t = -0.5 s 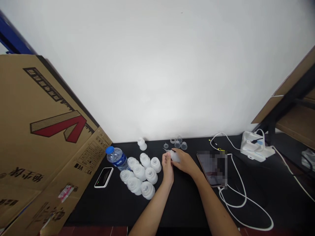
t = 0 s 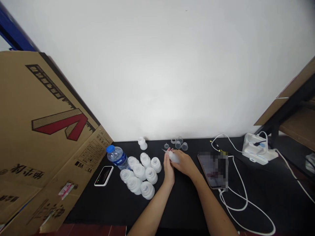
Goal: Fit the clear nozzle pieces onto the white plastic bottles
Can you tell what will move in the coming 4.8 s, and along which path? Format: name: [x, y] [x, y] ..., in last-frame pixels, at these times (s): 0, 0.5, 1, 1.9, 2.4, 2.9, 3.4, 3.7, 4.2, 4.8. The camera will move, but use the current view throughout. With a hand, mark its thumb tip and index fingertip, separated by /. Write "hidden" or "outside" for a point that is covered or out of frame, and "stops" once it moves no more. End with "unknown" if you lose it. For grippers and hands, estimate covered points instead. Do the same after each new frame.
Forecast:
right hand: [173, 160]/[171, 153] [173, 160]/[170, 153] [172, 161]/[170, 153] [172, 161]/[171, 152] [172, 161]/[171, 152] [172, 161]/[173, 152] [172, 162]/[173, 151] [172, 161]/[175, 148] [173, 160]/[175, 147] [173, 164]/[178, 144]

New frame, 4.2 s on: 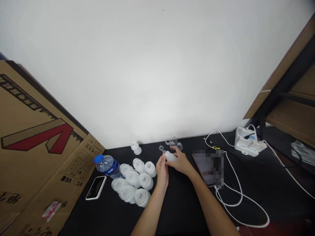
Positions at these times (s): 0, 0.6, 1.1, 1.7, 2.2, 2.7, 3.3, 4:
white plastic bottle: [171, 157] [173, 163] [171, 160] [168, 166] [167, 168] [170, 170] [167, 169] [168, 155]
clear nozzle with collar: [165, 153] [166, 156] [165, 155] [160, 154] [164, 154] [173, 154] hidden hidden
clear plastic cap: [179, 146] [179, 146] [179, 146] [179, 146] [178, 151] [172, 148] [168, 152] [171, 145]
left hand: [164, 155]/[167, 154] [165, 155]/[170, 154] [167, 156]/[170, 156] [159, 155]/[165, 154] [163, 155]/[168, 157] [171, 156]/[176, 158] [164, 156]/[175, 161] [165, 158]/[165, 154]
right hand: [168, 162]/[169, 148] [167, 166]/[172, 145] [169, 164]/[168, 145] [180, 149]/[179, 141] [176, 151]/[177, 147] [175, 147]/[174, 143] [171, 150]/[169, 150] [170, 151]/[171, 143]

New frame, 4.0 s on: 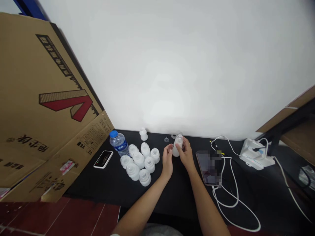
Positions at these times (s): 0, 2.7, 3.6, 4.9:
white plastic bottle: [177, 147] [159, 145] stops
white plastic bottle: [155, 156] hidden [171, 148] [175, 150]
clear plastic cap: [180, 138] [158, 140] stops
right hand: [176, 144]/[179, 138] [180, 143]/[175, 148] [188, 140]/[188, 140] [171, 149]/[178, 137]

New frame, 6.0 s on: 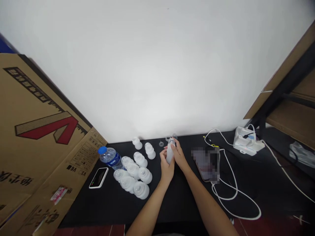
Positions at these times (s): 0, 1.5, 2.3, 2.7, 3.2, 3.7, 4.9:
white plastic bottle: [170, 152] [150, 163] stops
clear plastic cap: [172, 142] [148, 160] stops
clear pointed nozzle: [161, 144] [161, 144] [161, 144] [161, 143] [169, 152] [165, 156] [165, 153]
clear collar ring: [168, 138] [168, 138] [168, 138] [168, 138] [168, 138] [167, 144] [170, 150]
left hand: [174, 156]/[167, 150] [176, 171]/[179, 172] [172, 157]/[175, 164] [171, 157]/[174, 164] [161, 152]/[163, 147] [162, 153]/[164, 151] [165, 152]/[165, 151]
right hand: [171, 145]/[169, 141] [160, 167]/[159, 161] [168, 150]/[162, 140] [166, 151]/[158, 142] [171, 146]/[168, 147] [171, 147]/[166, 143] [171, 145]/[168, 148]

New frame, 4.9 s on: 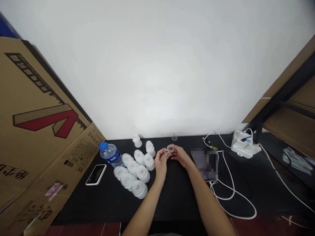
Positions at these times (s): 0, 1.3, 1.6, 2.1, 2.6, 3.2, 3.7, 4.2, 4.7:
white plastic bottle: [137, 141] [137, 141] [137, 141] [137, 141] [137, 141] [137, 141] [147, 132] [183, 164] [174, 163]
clear collar ring: [171, 149] [169, 154] [167, 155] [169, 153] [170, 152] hidden hidden [167, 153] [168, 153]
left hand: [166, 151]/[166, 150] [170, 154]/[167, 157] [168, 154]/[165, 155] [169, 152]/[169, 152] [168, 151]/[167, 152] [172, 153]/[169, 155] [171, 152]/[169, 156] [164, 150]/[164, 153] [167, 151]/[166, 151]
right hand: [172, 144]/[168, 148] [167, 152]/[165, 150] [165, 153]/[164, 150] [168, 149]/[165, 147] [170, 145]/[171, 150] [133, 138]/[136, 139] [143, 123]/[146, 128] [179, 152]/[174, 153] [170, 160]/[171, 154]

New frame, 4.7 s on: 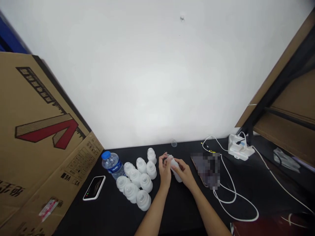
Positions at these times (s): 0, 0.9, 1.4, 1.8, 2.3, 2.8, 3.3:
white plastic bottle: [176, 170] [174, 168] [176, 166] [179, 173] [178, 167] [176, 162] [170, 160]
clear pointed nozzle: [167, 157] [168, 161] [168, 156] [171, 156] [181, 151] [184, 151] [176, 149]
clear collar ring: [170, 159] [170, 162] [171, 159] [173, 160] [180, 156] [181, 155] [175, 152]
left hand: [169, 157]/[168, 158] [171, 158]/[167, 162] [170, 158]/[170, 157] [171, 158]/[172, 155] [172, 160]/[174, 158] [178, 163]/[175, 159] [174, 160]/[172, 158]
right hand: [172, 167]/[172, 160] [173, 169]/[171, 158] [173, 168]/[175, 157] [178, 160]/[173, 162] [182, 159]/[180, 155] [186, 158]/[187, 154] [195, 155]/[185, 154]

